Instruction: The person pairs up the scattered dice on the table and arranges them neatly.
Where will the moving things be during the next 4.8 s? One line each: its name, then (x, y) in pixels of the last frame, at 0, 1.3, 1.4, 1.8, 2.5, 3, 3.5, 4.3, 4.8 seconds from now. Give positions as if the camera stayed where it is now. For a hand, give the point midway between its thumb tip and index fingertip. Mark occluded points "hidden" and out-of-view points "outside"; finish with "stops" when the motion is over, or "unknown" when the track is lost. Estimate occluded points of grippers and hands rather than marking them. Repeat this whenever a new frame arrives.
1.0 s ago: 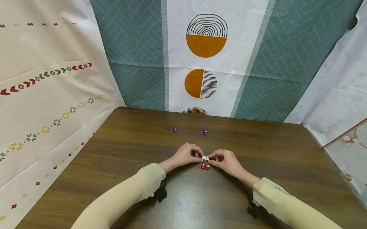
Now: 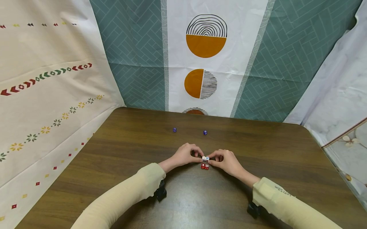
blue die: (175, 130) (175, 130) (175, 130) (175, 130) (175, 130) (175, 130) (174, 130) (184, 137) (186, 139)
left hand: (201, 159) (202, 159) (201, 159) (202, 159) (193, 148) (180, 128) (177, 132) (184, 138) (187, 140)

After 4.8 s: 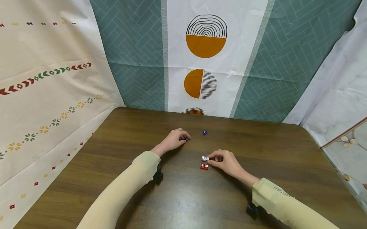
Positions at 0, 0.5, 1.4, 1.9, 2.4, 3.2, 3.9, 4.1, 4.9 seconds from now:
blue die: (186, 139) (185, 139) (194, 145) (200, 148) (203, 151) stops
left hand: (186, 140) (185, 140) (193, 147) (198, 150) (201, 152) stops

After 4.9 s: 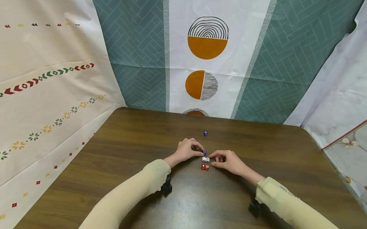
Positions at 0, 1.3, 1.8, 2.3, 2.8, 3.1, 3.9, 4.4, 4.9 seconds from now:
blue die: (205, 134) (205, 133) (207, 135) (208, 140) (211, 146) (210, 149) (209, 152) stops
right hand: (209, 162) (205, 132) (205, 135) (207, 140) (209, 147) (209, 151) (208, 154) stops

